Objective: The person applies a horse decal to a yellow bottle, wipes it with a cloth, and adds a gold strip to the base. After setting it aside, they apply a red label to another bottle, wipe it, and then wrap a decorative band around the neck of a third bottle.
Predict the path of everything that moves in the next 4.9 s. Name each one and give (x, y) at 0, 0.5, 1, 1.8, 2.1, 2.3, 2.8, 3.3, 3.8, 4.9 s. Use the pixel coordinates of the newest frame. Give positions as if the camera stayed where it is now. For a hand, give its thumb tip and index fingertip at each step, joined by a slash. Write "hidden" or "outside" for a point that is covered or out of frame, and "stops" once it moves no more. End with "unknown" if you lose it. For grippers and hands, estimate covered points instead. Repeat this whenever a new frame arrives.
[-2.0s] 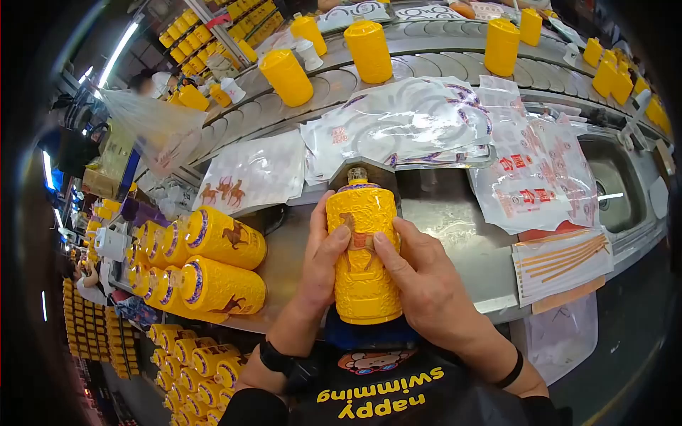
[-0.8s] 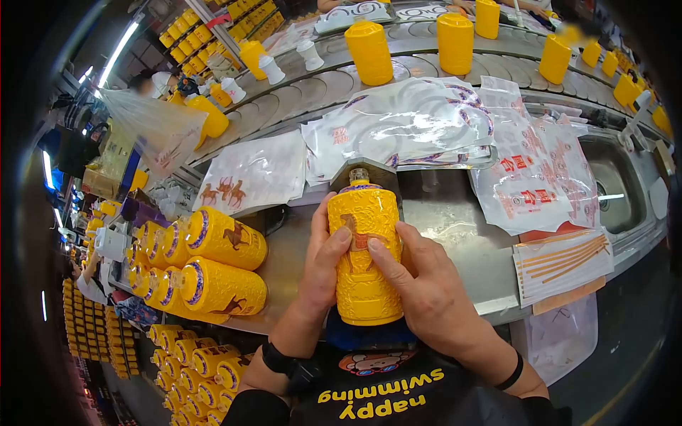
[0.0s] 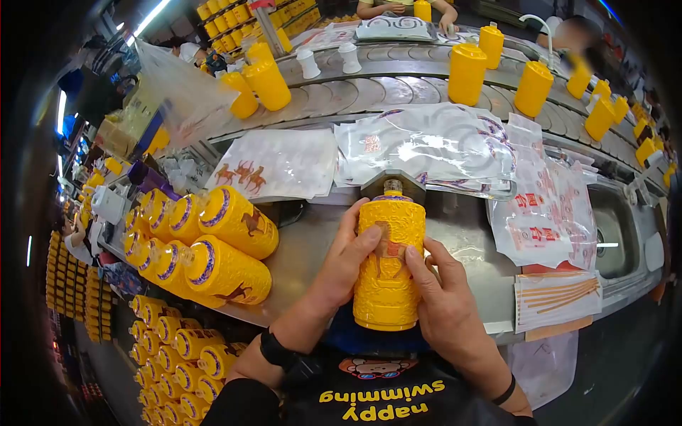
orange squeegee card: hidden hidden hidden (401, 274) (413, 269) stops
left hand: (376, 230)/(372, 201) (366, 250)/(347, 202) (364, 262)/(378, 223) (356, 241)/(362, 212) (367, 245)/(363, 213) (365, 246)/(361, 212) (350, 252)/(344, 211) (350, 277)/(351, 242) (360, 253)/(359, 215) (362, 251)/(360, 212)
right hand: (423, 290)/(410, 251) (425, 291)/(409, 251) (426, 292)/(408, 250) (401, 257)/(402, 243) (416, 245)/(418, 237) stops

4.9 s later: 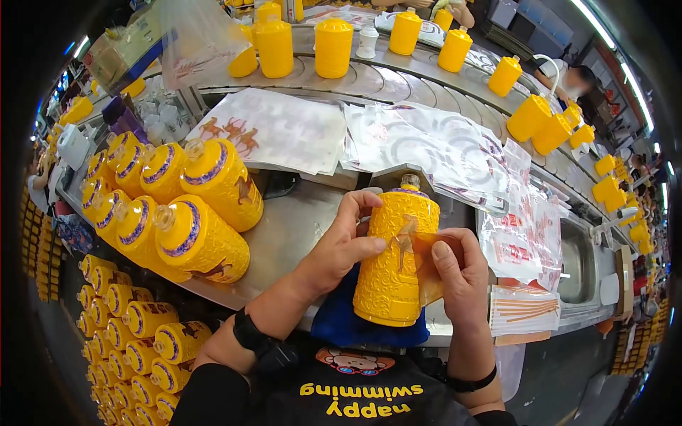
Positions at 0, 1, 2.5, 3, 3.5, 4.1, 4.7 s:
small red character decal: hidden hidden hidden hidden (382, 111) (393, 96) (414, 297)
left hand: (383, 242)/(380, 201) (397, 235)/(386, 202) (400, 301)/(417, 260) (381, 247)/(387, 205) (377, 258)/(386, 209) (374, 249)/(385, 204) (378, 258)/(380, 220)
right hand: (437, 246)/(435, 237) (436, 245)/(436, 237) (531, 242)/(520, 220) (427, 125)/(393, 125) (402, 110)/(379, 107) (388, 100)/(393, 96) (427, 298)/(429, 291)

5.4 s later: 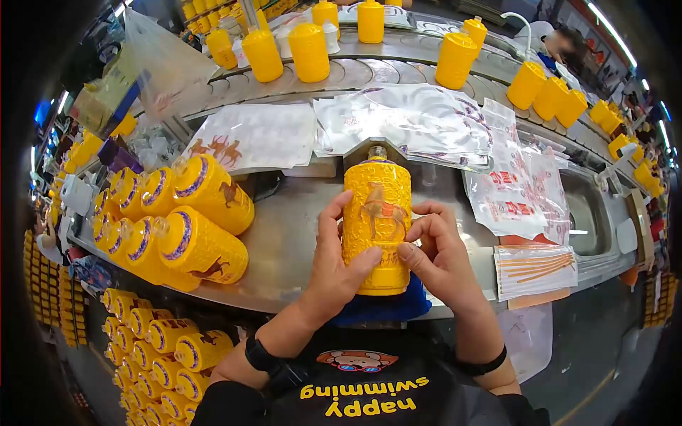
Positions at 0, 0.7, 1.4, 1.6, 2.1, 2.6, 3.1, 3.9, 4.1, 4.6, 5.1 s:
yellow bottle with horse decal: (377, 226) (378, 226) (379, 225) (379, 226) (379, 228) (384, 227) (389, 233) (386, 231) (384, 231) (392, 234) (379, 232)
orange squeegee card: hidden hidden (436, 230) (415, 265) (398, 269) (409, 275) hidden hidden hidden hidden hidden
small red character decal: (388, 256) (384, 256) (386, 257) (384, 258) (383, 257) (374, 255) (366, 254) hidden hidden hidden hidden
thin gold strip: hidden hidden hidden hidden hidden hidden (533, 276) (531, 273) (532, 273) (540, 278) (465, 283)
left hand: (377, 250)/(348, 195) (373, 252)/(348, 195) (375, 253)/(347, 192) (375, 251)/(348, 192) (375, 252)/(349, 192) (377, 292)/(375, 258) (378, 294)/(330, 226) (371, 291)/(330, 227) (369, 289)/(328, 227) (387, 289)/(389, 257) (377, 291)/(373, 260)
right hand: (401, 249)/(410, 240) (397, 248)/(410, 240) (422, 234)/(431, 215) (420, 255)/(419, 234) (405, 278)/(405, 266) (419, 257)/(417, 245) (549, 298)/(552, 283) (565, 275)/(567, 266) (564, 274)/(566, 269) (550, 275)/(548, 277) (480, 283)/(482, 282)

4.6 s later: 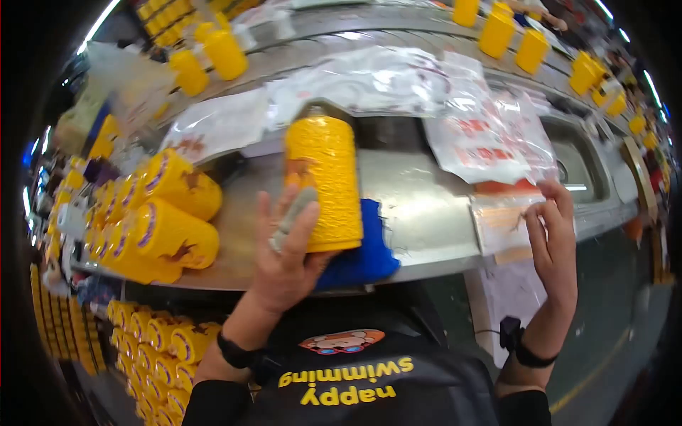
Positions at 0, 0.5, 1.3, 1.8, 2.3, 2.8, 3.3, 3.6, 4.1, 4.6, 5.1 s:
yellow bottle with horse decal: (323, 183) (309, 183) (308, 183) (308, 183) (307, 183) (310, 183) stops
thin gold strip: (520, 219) (412, 225) (349, 248) (359, 243) (375, 240) (379, 239) (361, 242) (343, 245) (342, 246) (339, 246) (350, 245)
left hand: (335, 246)/(319, 205) (326, 249)/(302, 211) (296, 264)/(298, 262) (291, 252)/(288, 256) (310, 248)/(283, 207) (315, 243)/(284, 200) (306, 238)/(284, 199) (315, 243)/(287, 200) (318, 243)/(287, 200) (309, 243)/(289, 215) (307, 258)/(297, 248)
right hand: (531, 214)/(531, 218) (425, 221)/(425, 218) (394, 242)/(402, 240) (425, 236)/(431, 235) (444, 232)/(452, 233) (449, 230)/(457, 232) (384, 235)/(390, 191) (338, 242)/(356, 183) (338, 242)/(355, 182) (340, 241)/(358, 182) (367, 243)/(369, 207)

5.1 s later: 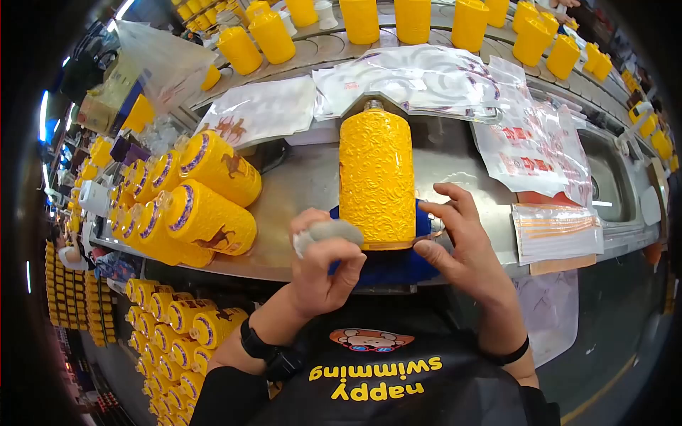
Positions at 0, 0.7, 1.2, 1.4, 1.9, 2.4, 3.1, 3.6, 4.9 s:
thin gold strip: (402, 245) (414, 247) (422, 244) (415, 244) (416, 244) (417, 243) (415, 244) (410, 243) (404, 244)
left hand: (361, 256)/(356, 246) (369, 263)/(376, 270) (380, 269)/(400, 273) (372, 273)/(383, 274) (373, 267)/(386, 271) (375, 266)/(387, 272) (375, 260)/(385, 270) (371, 266)/(381, 270) (371, 266)/(380, 268)
right hand: (420, 245)/(425, 208) (454, 255)/(460, 253) (450, 247)/(455, 249) (450, 244)/(454, 248) (447, 244)/(452, 246) (446, 240)/(452, 245) (443, 245)/(450, 249) (441, 242)/(448, 246) (432, 247)/(435, 244)

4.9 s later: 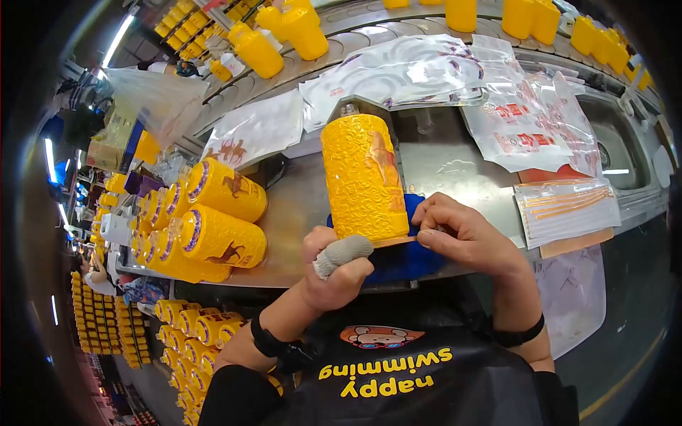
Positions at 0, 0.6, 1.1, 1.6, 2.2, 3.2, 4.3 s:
small red character decal: hidden (385, 204) (368, 207) (347, 210) hidden hidden hidden
thin gold strip: (394, 241) (398, 239) (402, 239) (387, 242) (369, 245) stops
left hand: (367, 266)/(372, 266) (370, 265)/(380, 268) (374, 266)/(389, 266) (377, 267)/(390, 263) (355, 249)/(335, 210) (360, 250)/(330, 217) (338, 261)/(341, 261)
right hand: (422, 241)/(427, 237) (414, 238)/(423, 236) (412, 239)/(419, 237) (415, 240)/(423, 238) (395, 247)/(388, 198) (393, 246)/(387, 198) (415, 243)/(411, 195)

